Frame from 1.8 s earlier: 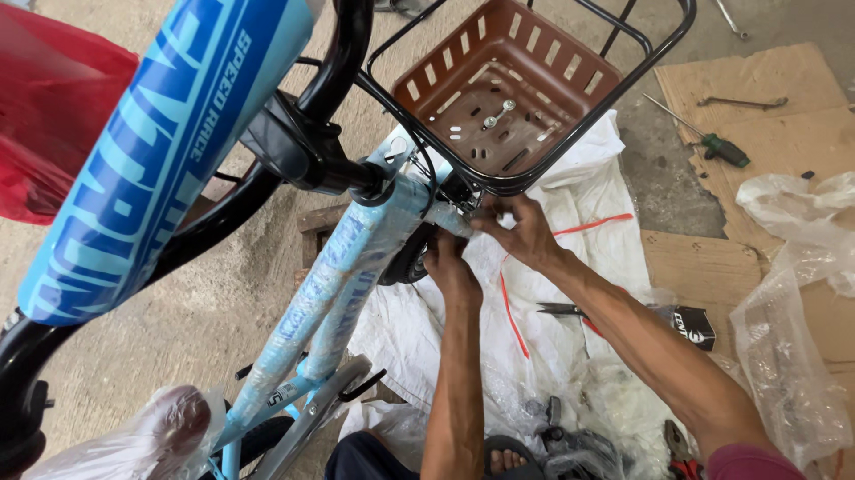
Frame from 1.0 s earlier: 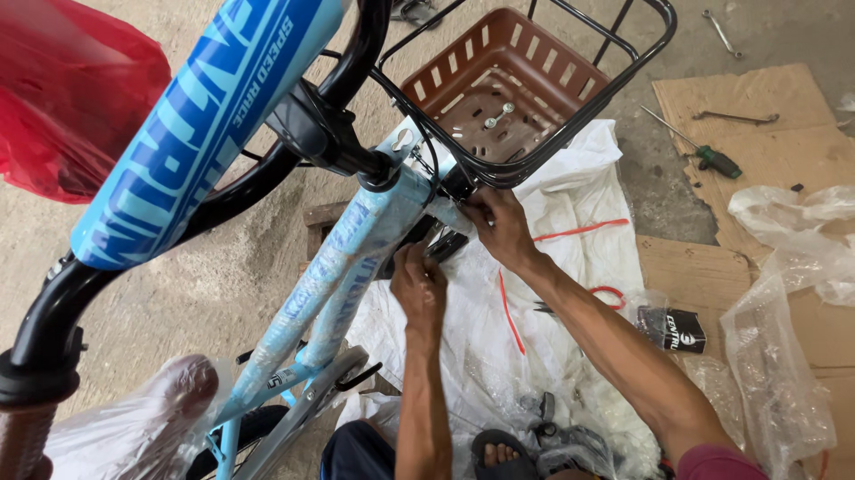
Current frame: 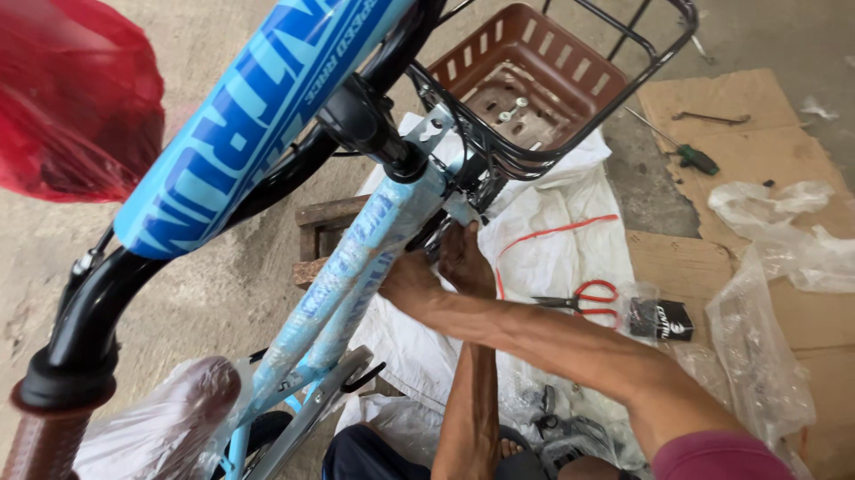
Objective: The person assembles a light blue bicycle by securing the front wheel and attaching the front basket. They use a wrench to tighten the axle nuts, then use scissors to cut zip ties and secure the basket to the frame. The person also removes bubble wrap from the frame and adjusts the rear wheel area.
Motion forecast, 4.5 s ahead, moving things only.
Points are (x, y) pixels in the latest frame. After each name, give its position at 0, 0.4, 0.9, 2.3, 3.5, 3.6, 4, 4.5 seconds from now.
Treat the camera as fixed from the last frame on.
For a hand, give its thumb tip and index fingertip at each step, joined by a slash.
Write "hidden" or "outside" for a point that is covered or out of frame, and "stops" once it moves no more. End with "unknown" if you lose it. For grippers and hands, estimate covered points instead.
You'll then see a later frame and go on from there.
roll of clear tape: hidden hidden hidden (609, 318) (563, 371) stops
strip of bubble wrap: hidden hidden hidden hidden outside outside (337, 468) outside
left hand: (473, 224)/(468, 223) (474, 246)/(483, 232) (514, 205)/(512, 184) (439, 201)/(405, 212) outside outside outside outside
right hand: (389, 271)/(388, 269) (471, 272)/(471, 250) (490, 225)/(481, 175) (602, 342)/(581, 314) (326, 468)/(325, 439) outside/(315, 456) (448, 413)/(450, 386) (394, 330)/(398, 322)

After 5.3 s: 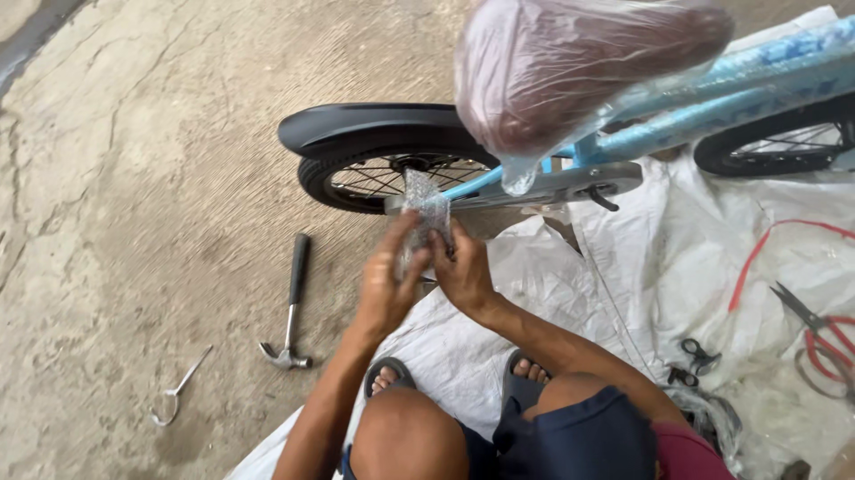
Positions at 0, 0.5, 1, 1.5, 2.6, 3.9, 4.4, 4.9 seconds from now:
strip of bubble wrap: (423, 220) (481, 222) (487, 211) (528, 193) (517, 194) (482, 238) (500, 196) (491, 229)
left hand: (420, 243)/(411, 208) (484, 195)/(488, 171) (465, 192)/(465, 169) (457, 207)/(467, 186) (480, 233)/(486, 226) (549, 156)/(550, 139) (475, 203)/(483, 179) (476, 204)/(496, 185)
right hand: (429, 237)/(433, 219) (500, 201)/(499, 192) (508, 185)/(509, 183) (574, 184)/(578, 189) (569, 120)/(571, 106) (541, 159)/(532, 147) (537, 148)/(537, 148) (546, 148)/(536, 140)

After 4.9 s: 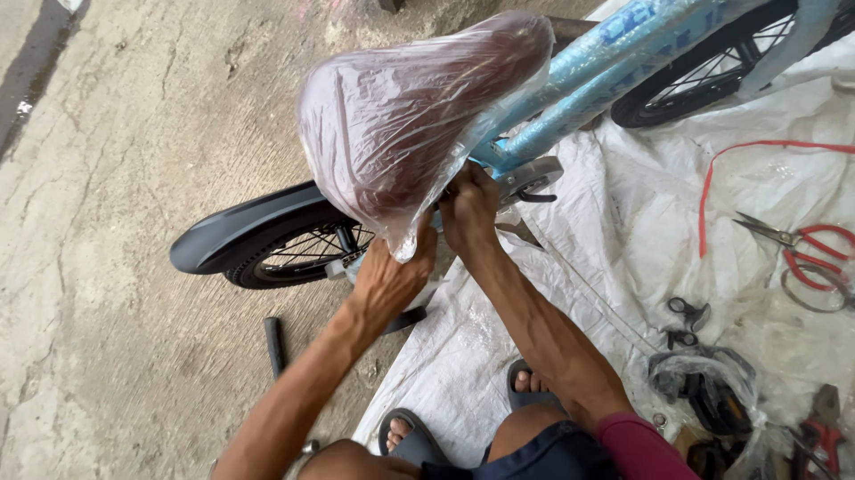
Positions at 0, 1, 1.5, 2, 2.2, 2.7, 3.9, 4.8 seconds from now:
roll of clear tape: (814, 287) (814, 287) (814, 287) (826, 285) (820, 271) (509, 248) (504, 232) (457, 222)
strip of bubble wrap: (434, 260) (437, 254) (430, 285) (435, 287) (419, 281) (418, 271) (382, 255) (424, 271)
left hand: (410, 242)/(422, 217) (446, 186)/(435, 160) (430, 180)/(419, 159) (427, 185)/(417, 172) (387, 188)/(408, 162) (430, 180)/(429, 166) (448, 184)/(454, 175) (408, 219)/(426, 178)
right hand: (459, 165)/(448, 160) (456, 177)/(453, 177) (439, 197)/(442, 195) (790, 292)/(792, 269) (791, 281)/(782, 259) (528, 229)/(528, 208) (504, 217)/(498, 208) (452, 188)/(453, 180)

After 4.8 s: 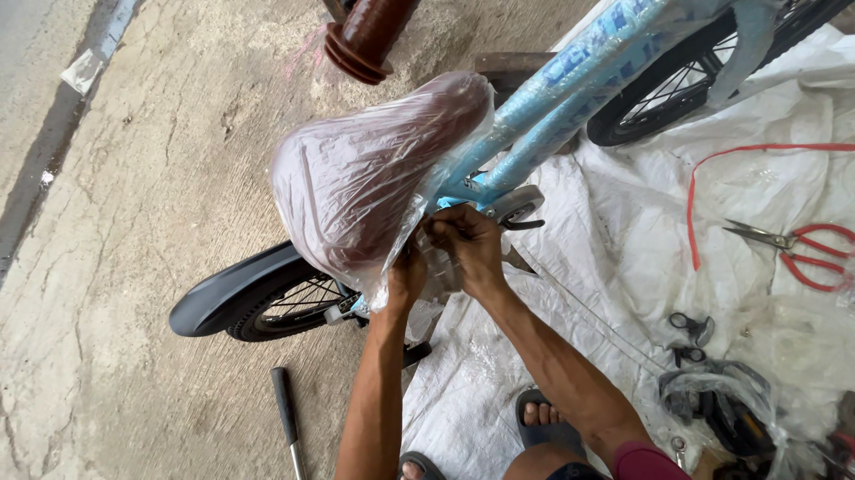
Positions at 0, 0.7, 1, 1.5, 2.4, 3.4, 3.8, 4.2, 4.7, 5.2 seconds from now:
strip of bubble wrap: (417, 309) (417, 311) (418, 311) (430, 303) (420, 308) (426, 306) (428, 305) (372, 300) stops
left hand: (396, 261)/(411, 218) (414, 236)/(420, 214) (417, 235)/(407, 222) (412, 228)/(412, 218) (438, 221)/(429, 224) (431, 224)/(419, 224) (424, 230)/(418, 225) (424, 238)/(426, 229) (424, 236)/(420, 228) (425, 230)/(394, 242)
right hand: (438, 225)/(437, 217) (430, 218)/(432, 212) (431, 218)/(432, 211) (430, 217)/(431, 209) (435, 215)/(428, 196) (429, 226)/(424, 208) (436, 215)/(437, 213) (437, 216)/(439, 208) (441, 216)/(455, 218) (440, 217)/(447, 212)

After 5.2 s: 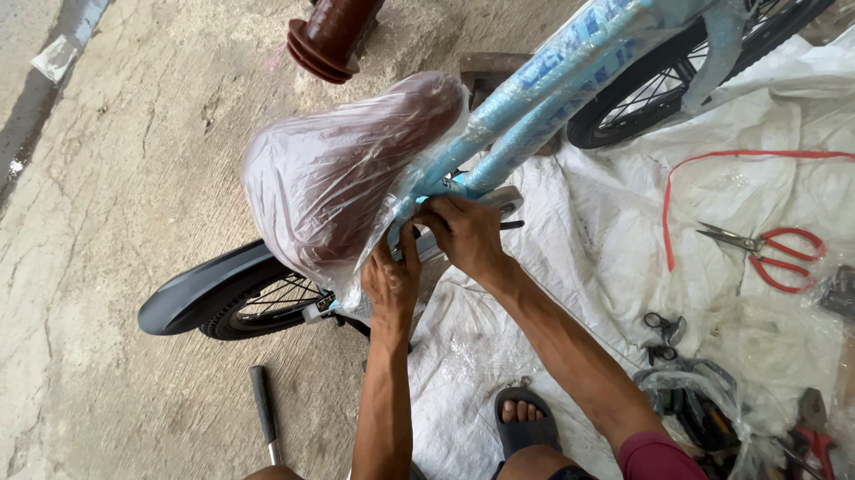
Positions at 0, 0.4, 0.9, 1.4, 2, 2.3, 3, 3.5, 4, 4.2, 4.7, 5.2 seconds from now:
roll of clear tape: hidden hidden (476, 222) (462, 244) (489, 224) (434, 235) (442, 231) (448, 229) (435, 223) (446, 222) (452, 267) hidden
strip of bubble wrap: (353, 296) (356, 302) (355, 299) (355, 302) (361, 300) (360, 302) (349, 303) (348, 300) (348, 302) (348, 297) (360, 304) (358, 326)
left hand: (405, 229)/(372, 241) (403, 230)/(380, 263) (408, 225)/(400, 213) (418, 230)/(387, 225) (409, 223)/(406, 209) (403, 221)/(407, 215) (391, 215)/(393, 207) (400, 221)/(416, 223) (409, 219)/(405, 208) (408, 219)/(406, 214) (465, 256)/(468, 256) (397, 231)/(414, 228)
right hand: (419, 216)/(427, 211) (431, 208)/(435, 210) (494, 223)/(498, 222) (430, 250)/(433, 247) (456, 209)/(453, 201) (432, 215)/(424, 203) (409, 214)/(414, 211) (450, 237)/(459, 236) (435, 224)/(448, 221) (450, 227)/(454, 226) (482, 287)/(487, 278) (418, 221)/(407, 208)

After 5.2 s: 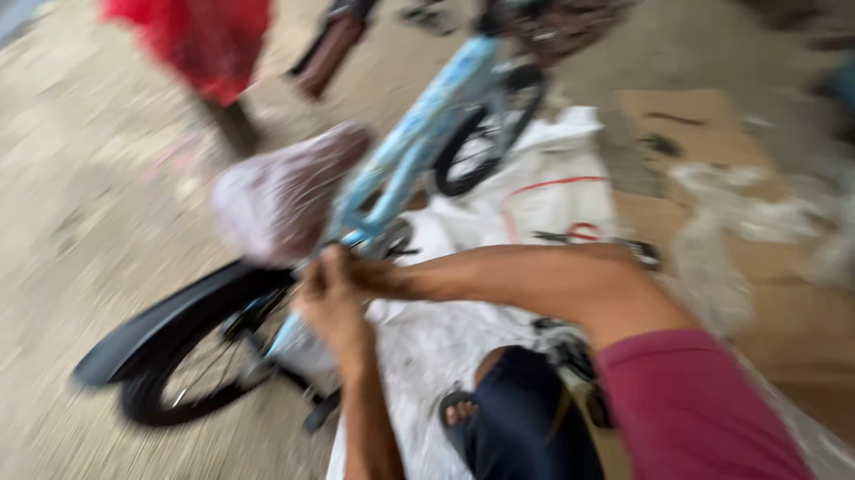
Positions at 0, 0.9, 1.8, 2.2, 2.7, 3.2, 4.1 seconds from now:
roll of clear tape: hidden hidden (455, 322) hidden hidden hidden (518, 391)
strip of bubble wrap: (305, 347) (313, 336) (318, 342) (279, 362) (307, 360) (329, 358) (316, 378)
red-handled scissors: (572, 236) (572, 236) (572, 236) (572, 236) (572, 236) (572, 236) (567, 257)
left hand: (332, 247)/(343, 247) (350, 250)/(327, 242) (333, 246)/(330, 258) (303, 320)/(287, 304) (308, 360)/(314, 338) (300, 359)/(309, 368) (312, 376)/(300, 372)
right hand: (332, 268)/(321, 260) (347, 255)/(335, 234) (484, 336)/(442, 314) (409, 338)/(403, 324) (294, 320)/(298, 323) (328, 338)/(332, 327) (563, 279)/(574, 272)

